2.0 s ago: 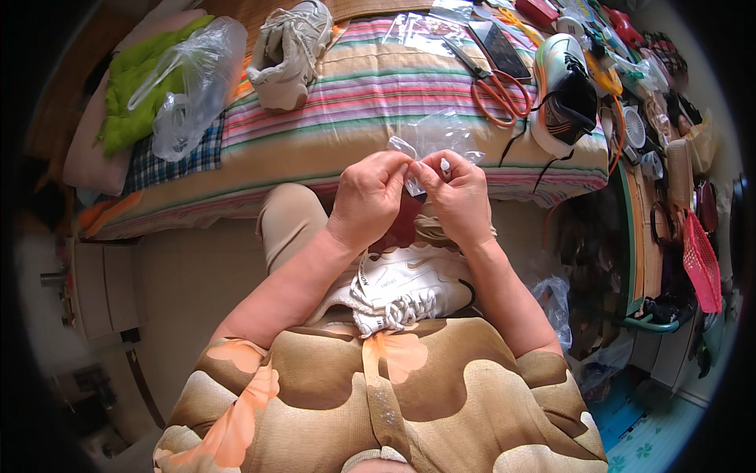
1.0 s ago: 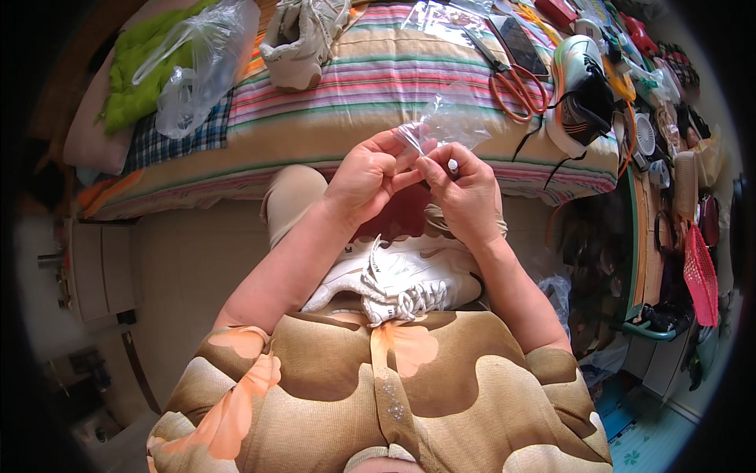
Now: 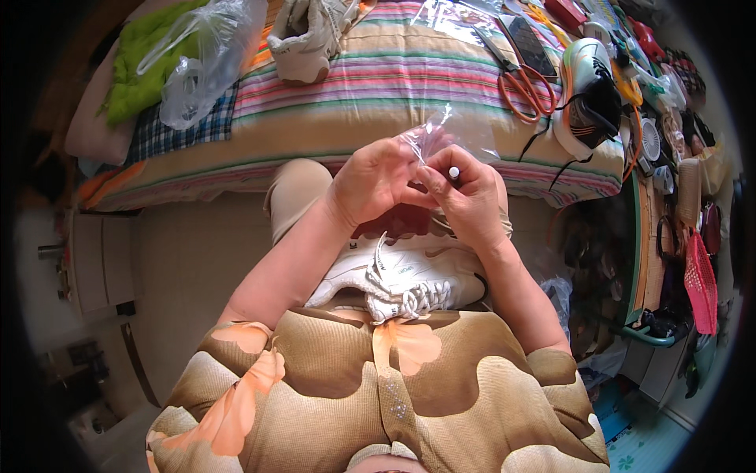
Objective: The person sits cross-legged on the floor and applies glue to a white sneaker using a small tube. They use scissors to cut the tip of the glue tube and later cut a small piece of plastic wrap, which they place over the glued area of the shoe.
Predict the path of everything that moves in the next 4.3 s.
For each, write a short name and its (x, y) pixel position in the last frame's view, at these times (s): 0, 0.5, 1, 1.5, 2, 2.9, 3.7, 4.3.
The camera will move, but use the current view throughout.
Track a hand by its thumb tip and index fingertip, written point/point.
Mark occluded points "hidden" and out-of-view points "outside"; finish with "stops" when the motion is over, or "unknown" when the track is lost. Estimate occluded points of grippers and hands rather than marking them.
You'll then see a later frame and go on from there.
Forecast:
small clear plastic zip bag: (446, 137) (425, 140) (416, 120) (429, 125) (419, 129) (406, 126) (414, 137) (416, 123)
small glue tube: (455, 175) (430, 180) (420, 180) (442, 176) (428, 191) (424, 192) (441, 193) (444, 187)
left hand: (404, 139)/(441, 135) (403, 152)/(420, 141) (392, 129)/(407, 106) (432, 142)/(442, 110) (427, 136)/(424, 101) (410, 129)/(418, 100) (423, 168)/(438, 114) (391, 113)/(423, 95)
right hand: (417, 174)/(423, 176) (407, 181)/(417, 179) (393, 183)/(403, 177) (421, 173)/(426, 165) (415, 184)/(419, 179) (404, 186)/(408, 183) (421, 179)/(427, 173) (409, 178)/(425, 161)

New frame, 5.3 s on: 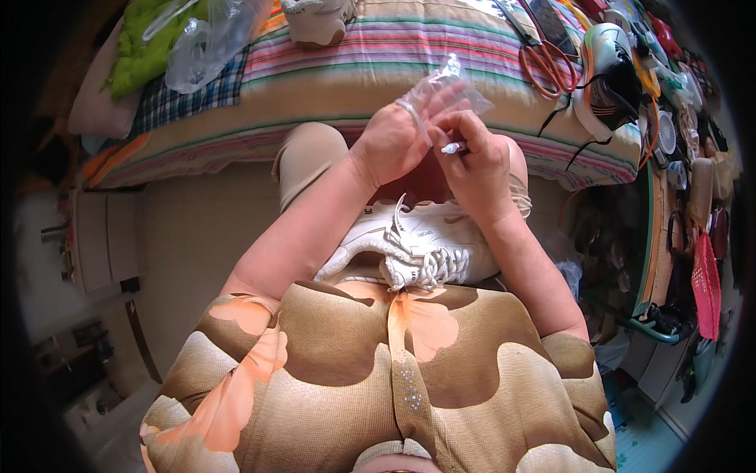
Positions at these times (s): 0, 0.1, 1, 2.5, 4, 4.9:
small clear plastic zip bag: (443, 96) (446, 97) (424, 89) (421, 109) (420, 95) (413, 91)
small glue tube: (455, 148) (448, 149) (447, 161) (446, 161) (435, 167) (468, 172)
left hand: (441, 114)/(457, 83) (432, 99)/(453, 79) (409, 81)/(428, 63) (448, 127)/(448, 83) (416, 81)/(432, 65) (432, 111)/(439, 58)
right hand: (431, 135)/(441, 129) (426, 143)/(440, 133) (416, 150)/(424, 145) (438, 156)/(440, 151) (418, 157)/(425, 151) (437, 146)/(440, 131)

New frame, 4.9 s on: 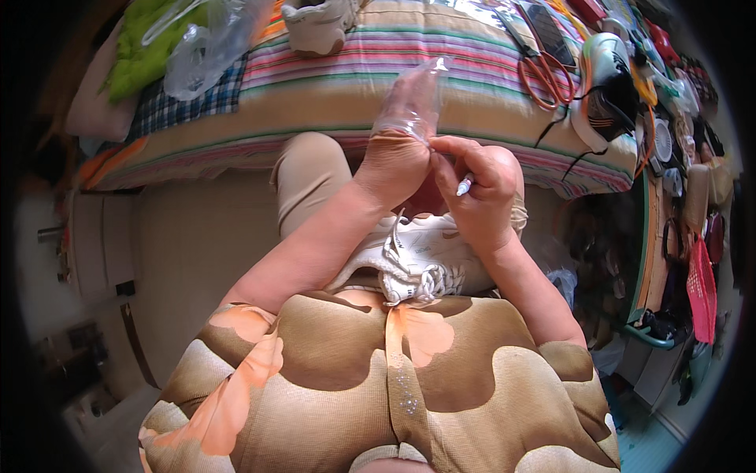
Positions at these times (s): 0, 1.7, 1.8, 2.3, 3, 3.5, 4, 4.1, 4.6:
small clear plastic zip bag: (411, 103) (416, 133) (410, 131) (418, 130) (419, 145) (413, 96) (422, 116) (426, 117) (399, 191)
small glue tube: (465, 184) (448, 185) (444, 188) (462, 181) (453, 187) (460, 179) (434, 186) (434, 188) (491, 171)
left hand: (429, 121)/(437, 69) (437, 153)/(450, 119) (432, 155)/(442, 123) (447, 149)/(455, 128) (441, 157)/(460, 129) (412, 91)/(417, 58) (420, 97)/(431, 78) (420, 97)/(436, 81) (412, 194)/(426, 192)
right hand: (435, 158)/(438, 144) (437, 172)/(439, 164) (437, 174)/(437, 164) (442, 171)/(443, 162) (430, 187)/(428, 184) (421, 165)/(430, 148) (417, 169)/(424, 167) (417, 173)/(420, 171) (464, 169)/(464, 154)

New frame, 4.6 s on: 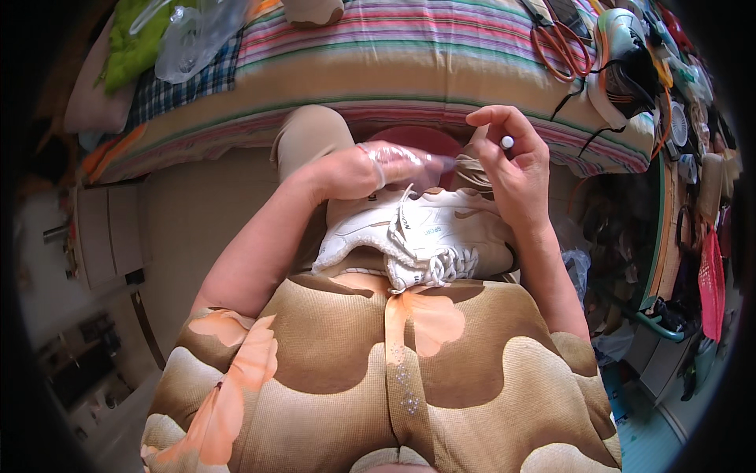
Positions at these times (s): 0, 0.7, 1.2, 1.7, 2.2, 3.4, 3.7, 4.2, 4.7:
small clear plastic zip bag: (408, 164) (404, 165) (406, 164) (414, 165) (370, 166) (390, 169) stops
small glue tube: (507, 143) (460, 183) (457, 183) (465, 185) (428, 194) (447, 190) (445, 189) (443, 191) (436, 195)
white laced sneaker: (415, 235) (408, 239) (405, 238) (406, 242) (372, 256) (377, 261) stops
left hand: (421, 168)/(437, 165) (413, 157)/(431, 180) (415, 172)/(433, 183) (433, 191)/(439, 189) (394, 182)/(396, 186) (403, 186)/(405, 193) stops
right hand: (478, 140)/(477, 124) (463, 193)/(462, 188) (463, 188)/(458, 194) (463, 197)/(463, 194) (437, 200)/(421, 178) (440, 203)/(436, 190) (436, 203)/(433, 190) (438, 202)/(430, 192) (427, 204)/(420, 194)

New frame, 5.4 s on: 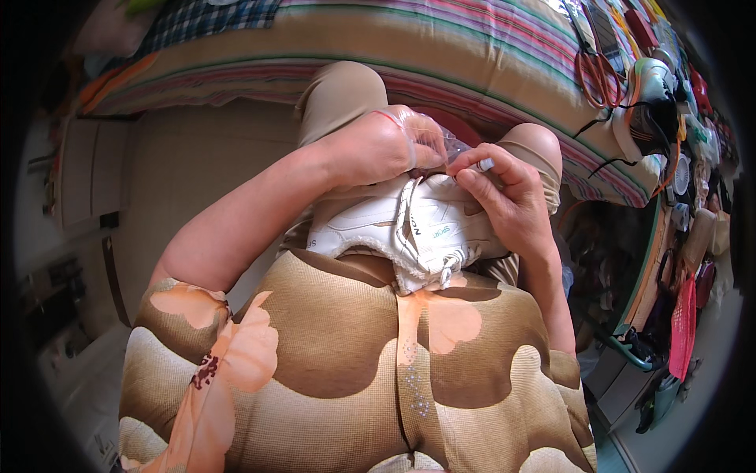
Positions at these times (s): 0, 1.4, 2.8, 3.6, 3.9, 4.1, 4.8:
small glue tube: (478, 167) (472, 172) (473, 171) (463, 163) (471, 170) (476, 163) (465, 166)

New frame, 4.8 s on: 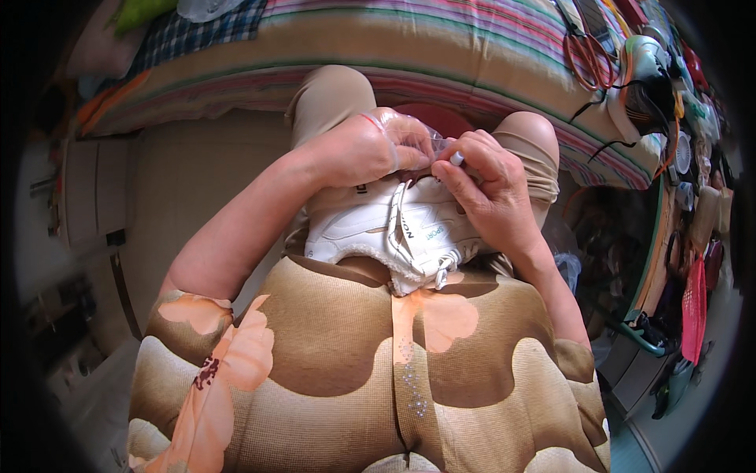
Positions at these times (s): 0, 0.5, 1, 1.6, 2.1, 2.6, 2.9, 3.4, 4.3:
small clear plastic zip bag: (410, 138) (419, 145) (433, 144) (424, 140) (420, 140) stops
small glue tube: (456, 160) (479, 165) (480, 179) (482, 174) (475, 162) (449, 171) (454, 169) (467, 163) (471, 159)
left hand: (424, 161)/(418, 166) (433, 163)/(432, 169) (447, 167)/(445, 167) (437, 160)/(436, 161) (438, 160)/(434, 162) (433, 161)/(443, 155) (435, 163)/(437, 163) (437, 162)/(431, 164) (438, 158)/(430, 162)
right hand: (438, 168)/(449, 166) (472, 161)/(461, 164) (458, 185)/(471, 179) (464, 177)/(459, 160) (452, 168)/(458, 161) (452, 168)/(448, 131) (457, 169)/(452, 134) (451, 175)/(455, 163) (459, 163)/(463, 155)

